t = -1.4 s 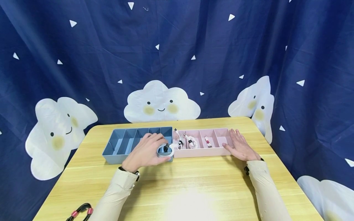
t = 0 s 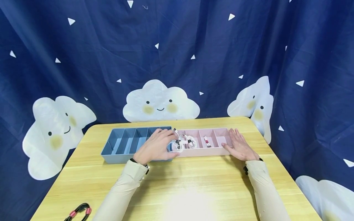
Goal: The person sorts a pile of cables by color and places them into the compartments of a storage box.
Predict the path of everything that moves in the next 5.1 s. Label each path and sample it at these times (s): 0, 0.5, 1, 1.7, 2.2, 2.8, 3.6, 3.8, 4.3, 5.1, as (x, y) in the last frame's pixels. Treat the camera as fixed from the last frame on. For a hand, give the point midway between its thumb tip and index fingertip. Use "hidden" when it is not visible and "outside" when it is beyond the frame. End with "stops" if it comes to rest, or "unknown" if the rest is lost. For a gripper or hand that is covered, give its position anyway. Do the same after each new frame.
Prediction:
coiled white cable: (175, 146) (179, 144) (183, 143) (192, 142) (198, 141) (206, 141) (210, 140) (212, 140) (215, 140) (220, 140)
left hand: (178, 147) (180, 146) (185, 145) (193, 143) (200, 143) (205, 142) (211, 141) (212, 141) (214, 141) (218, 142)

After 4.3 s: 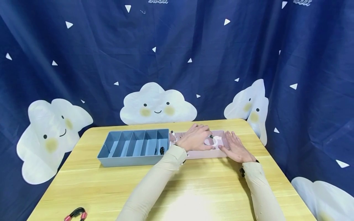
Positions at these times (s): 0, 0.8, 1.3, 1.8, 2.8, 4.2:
coiled white cable: (212, 142) (217, 142) (218, 141) (219, 141) stops
left hand: (211, 143) (215, 144) (215, 144) (217, 143) (221, 141) (222, 140)

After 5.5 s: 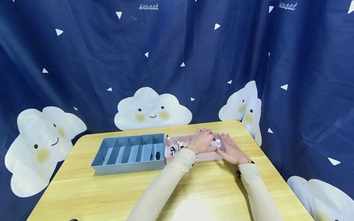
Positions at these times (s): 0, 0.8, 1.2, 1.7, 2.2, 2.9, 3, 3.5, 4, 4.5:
left hand: (217, 142) (217, 142) (216, 141) (210, 138) (197, 132) (179, 132) (176, 133) (161, 138) (144, 147) (124, 157)

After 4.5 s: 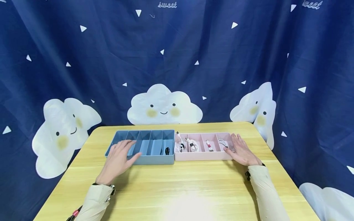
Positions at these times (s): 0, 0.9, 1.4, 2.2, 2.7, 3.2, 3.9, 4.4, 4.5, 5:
coiled black cable with red ties: (76, 214) (76, 214) (76, 214) (83, 212) (82, 212) (84, 211) (93, 203) (100, 196) (102, 194) (111, 185)
left hand: (136, 149) (112, 171) (99, 187) (90, 205) (88, 210) (90, 211) (97, 205) (105, 197) (106, 196) (114, 186)

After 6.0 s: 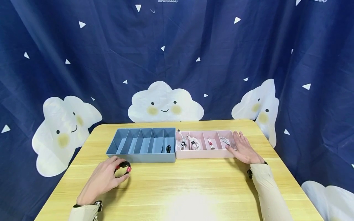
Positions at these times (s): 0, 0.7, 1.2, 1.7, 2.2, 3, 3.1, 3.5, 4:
coiled black cable with red ties: (122, 169) (126, 162) (130, 156) (135, 149) (138, 144) (145, 140) (146, 140) (149, 140) (153, 140)
left hand: (126, 170) (129, 162) (133, 156) (138, 150) (142, 145) (148, 140) (149, 140) (153, 140) (155, 140)

